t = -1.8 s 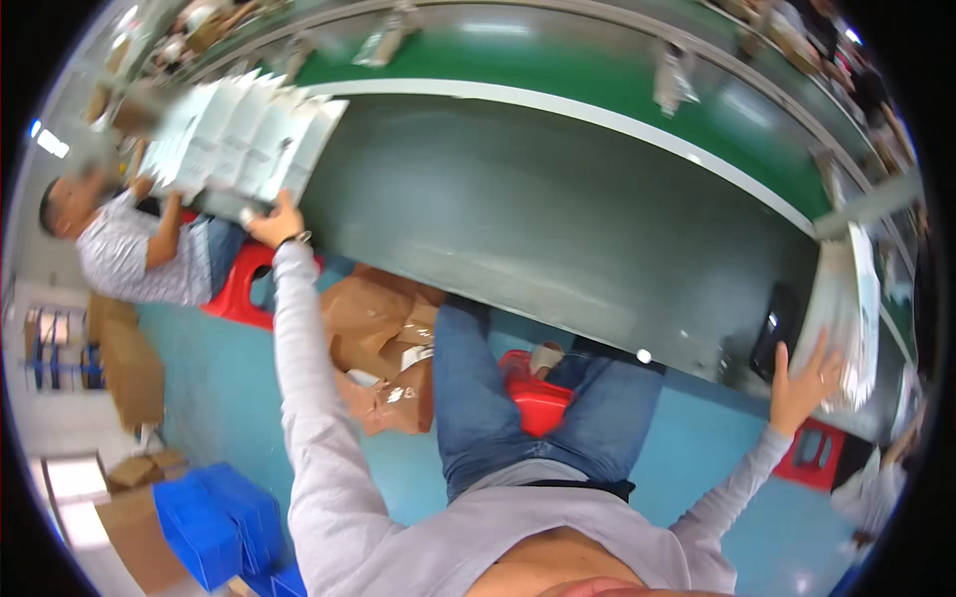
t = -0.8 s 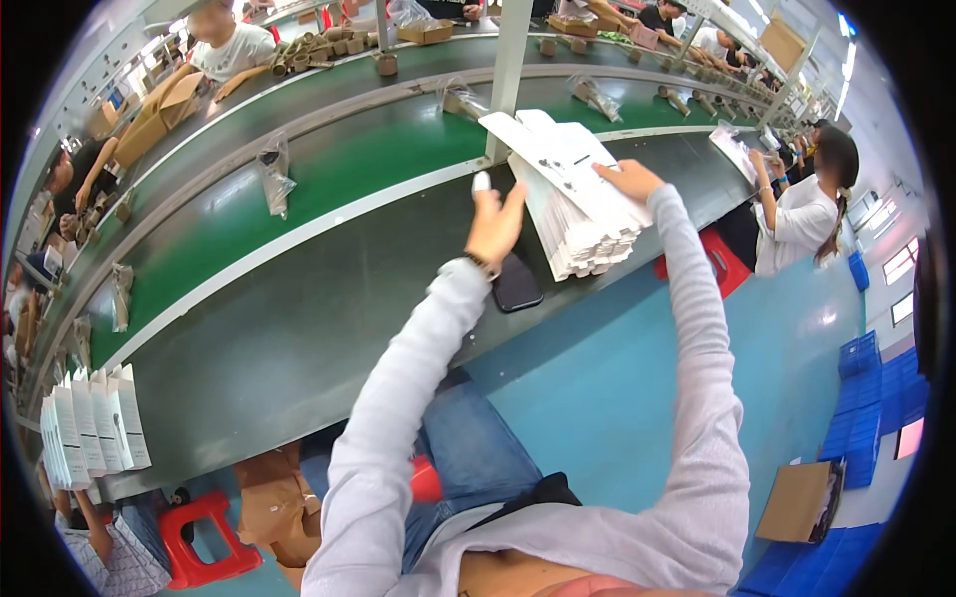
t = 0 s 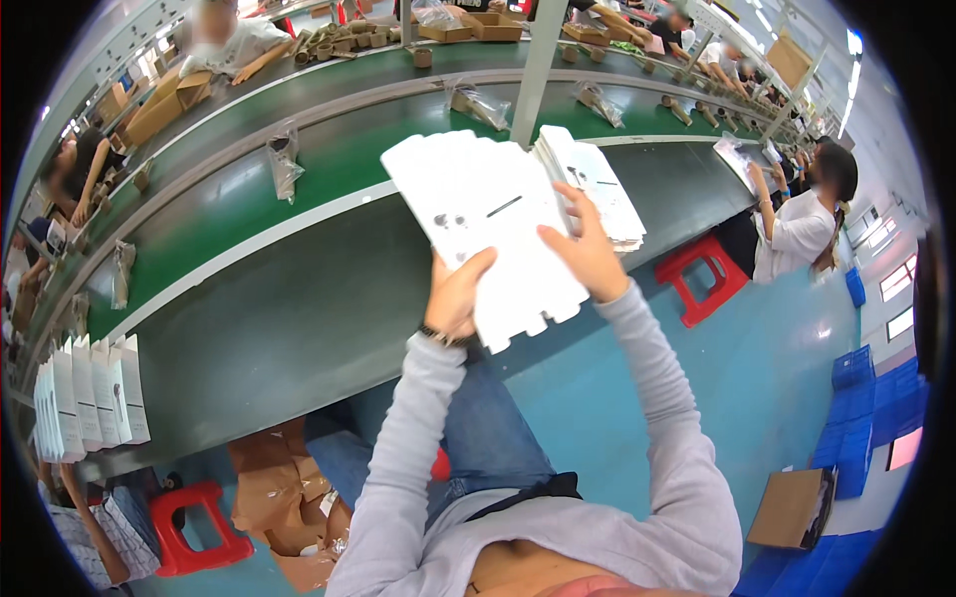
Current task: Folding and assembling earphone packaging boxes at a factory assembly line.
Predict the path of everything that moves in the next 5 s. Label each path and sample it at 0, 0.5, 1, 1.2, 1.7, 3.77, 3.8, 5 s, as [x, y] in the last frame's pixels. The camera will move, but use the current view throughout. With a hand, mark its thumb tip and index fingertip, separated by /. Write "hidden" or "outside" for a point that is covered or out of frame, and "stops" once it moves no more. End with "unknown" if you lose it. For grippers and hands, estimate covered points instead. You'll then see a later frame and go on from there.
bundle of flat earphone boxes: [485, 231] [368, 296] [362, 289] [355, 307] stops
white and teal earphone box: hidden [370, 296] [364, 292] [352, 304] [319, 331] [326, 450] [327, 450] [315, 439]
left hand: [493, 257]/[470, 222] [368, 314]/[317, 297] [362, 319]/[309, 304] [355, 327]/[306, 306] [323, 350]/[290, 318] [350, 489]/[286, 441] [352, 488]/[290, 438] [352, 452]/[283, 437]
right hand: [542, 231]/[555, 190] [410, 297]/[415, 271] [415, 327]/[422, 284] [408, 345]/[399, 311] [364, 387]/[352, 348] [340, 481]/[325, 410] [340, 480]/[325, 410] [317, 470]/[322, 416]

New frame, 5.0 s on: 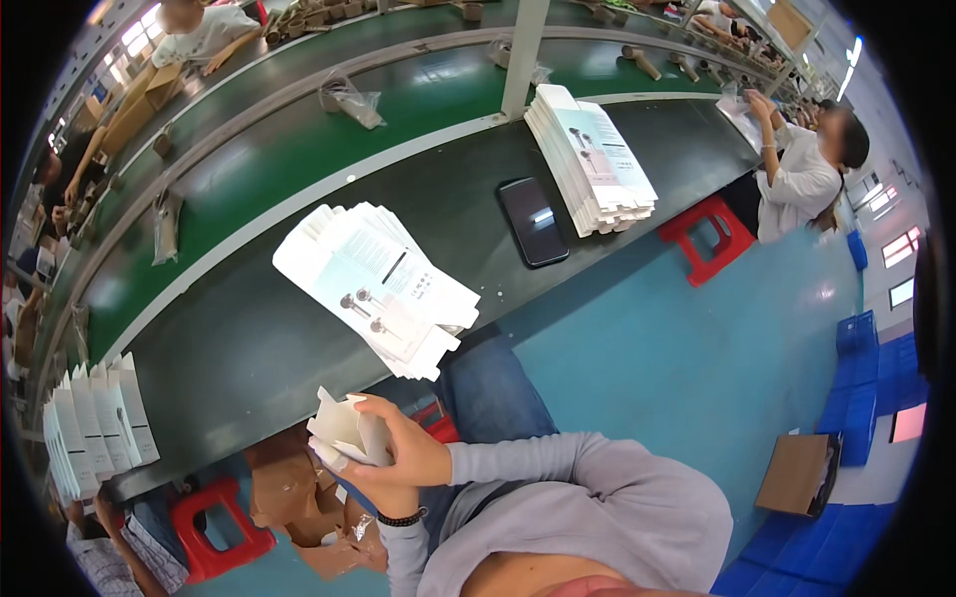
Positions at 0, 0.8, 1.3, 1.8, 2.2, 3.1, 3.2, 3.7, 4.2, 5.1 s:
white and teal earphone box: [353, 433] [385, 456] [391, 449] [381, 454] [379, 458] [375, 455] [376, 456] [360, 461] [309, 474] [118, 413]
left hand: [393, 439]/[315, 435] [350, 476]/[313, 435] [360, 472]/[329, 427] [352, 464]/[305, 426] [352, 459]/[299, 430] [363, 464]/[303, 448] [400, 476]/[301, 454] [421, 478]/[316, 442] [286, 519]/[219, 479] [226, 394]/[180, 391]
right hand: [362, 468]/[359, 408] [377, 476]/[349, 416] [378, 468]/[352, 410] [372, 482]/[341, 426] [368, 457]/[351, 417] [372, 451]/[347, 436] [371, 455]/[349, 433] [364, 452]/[344, 423] [342, 488]/[298, 445] [447, 429]/[448, 407]

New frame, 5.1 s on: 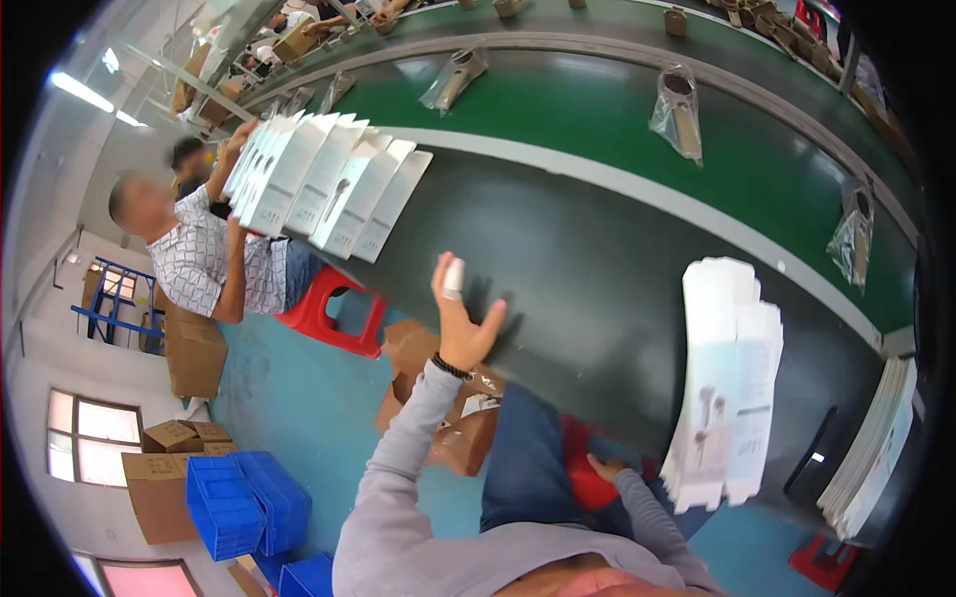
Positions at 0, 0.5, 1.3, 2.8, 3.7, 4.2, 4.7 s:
white and teal earphone box: hidden [660, 393] [727, 396] [555, 456] [565, 504] [544, 504] [524, 500]
red plastic stool: [589, 466] [570, 473] [593, 461] stops
left hand: [498, 303]/[456, 259] [491, 345]/[475, 299] [611, 488]/[602, 430] [545, 516]/[508, 416] [562, 499]/[533, 471] [568, 540]/[525, 518] [535, 543]/[461, 447]
right hand: [588, 458]/[605, 443] [581, 458]/[595, 439] [685, 527]/[696, 508] [547, 523]/[599, 444] [595, 519]/[604, 480] [550, 487]/[561, 476] [516, 523]/[558, 449]

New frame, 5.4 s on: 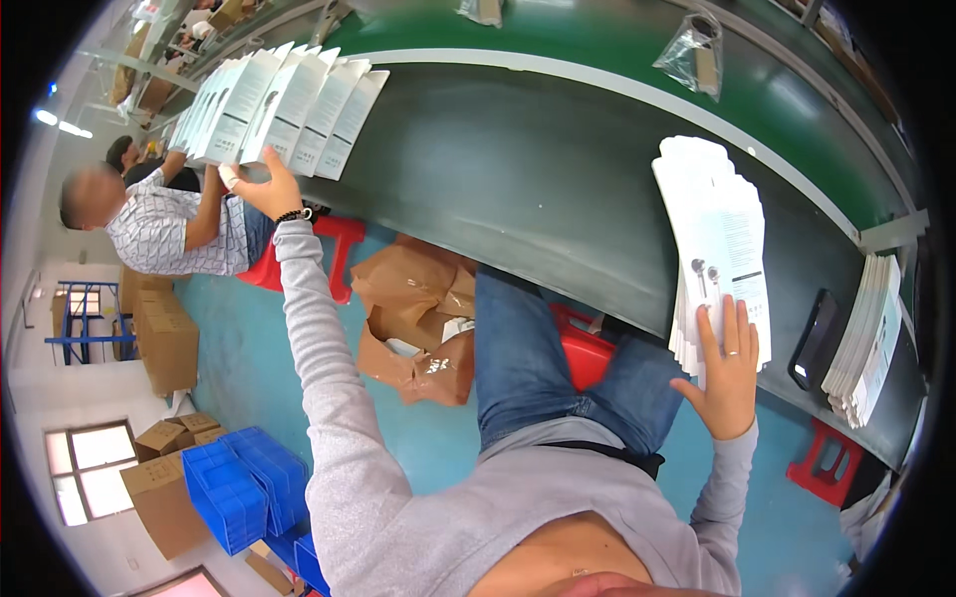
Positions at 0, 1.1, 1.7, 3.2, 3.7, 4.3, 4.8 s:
white and teal earphone box: [720, 257] [557, 313] [535, 324] [558, 351] [528, 335] [239, 103] [256, 94]
white and teal earphone box: hidden [722, 257] [722, 257] [722, 257] [722, 257] [722, 257] [734, 277]
left hand: [269, 147]/[222, 164] [569, 334]/[552, 254] [515, 426]/[583, 283] [590, 424]/[553, 356] [562, 419]/[445, 267] [232, 145]/[193, 163] [363, 148]/[265, 130]
right hand: [684, 383]/[712, 309] [647, 357]/[653, 296] [576, 361]/[613, 291] [567, 350]/[571, 338] [534, 390]/[568, 297] [663, 352]/[701, 286] [757, 354]/[762, 326]

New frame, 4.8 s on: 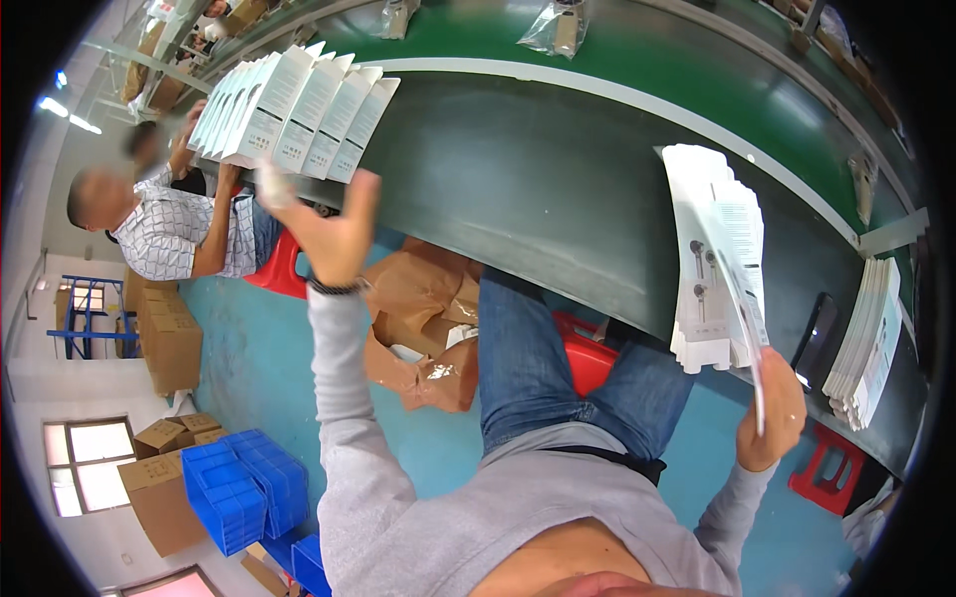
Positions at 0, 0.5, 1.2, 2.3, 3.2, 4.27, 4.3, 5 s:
white and teal earphone box: [739, 306] [529, 315] [563, 353] [609, 325] [576, 346] [509, 281] [508, 281] [521, 280]
left hand: [372, 175]/[269, 155] [560, 386]/[603, 356] [567, 378]/[561, 300] [608, 390]/[570, 290] [577, 374]/[568, 312] [374, 325]/[318, 257] [381, 325]/[317, 257] [416, 317]/[319, 275]
right hand: [759, 383]/[766, 357] [633, 353]/[605, 340] [625, 386]/[618, 349] [585, 391]/[632, 300] [567, 395]/[608, 312] [587, 260]/[566, 266] [590, 259]/[565, 265] [622, 237]/[589, 251]

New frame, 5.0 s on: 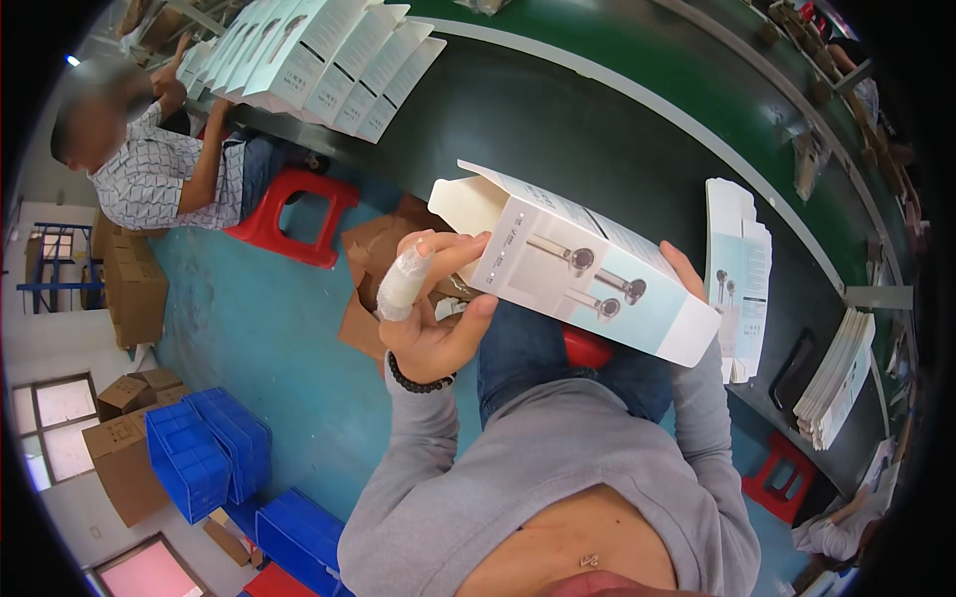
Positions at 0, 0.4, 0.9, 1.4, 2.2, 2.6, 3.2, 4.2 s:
white and teal earphone box: [580, 269] [570, 265] [559, 252] [469, 289] [472, 310] [458, 317] [525, 292] [492, 317]
left hand: [498, 295]/[418, 239] [494, 298]/[416, 229] [470, 285]/[399, 231] [405, 277]/[382, 249] [406, 319]/[384, 286] [400, 347]/[360, 304] [530, 314]/[523, 276] [540, 344]/[515, 291]
right hand: [667, 245]/[631, 250] [666, 241]/[624, 247] [655, 225]/[612, 229] [538, 331]/[527, 273] [526, 303]/[513, 267] [552, 340]/[528, 297] [549, 304]/[548, 270] [521, 322]/[529, 297]

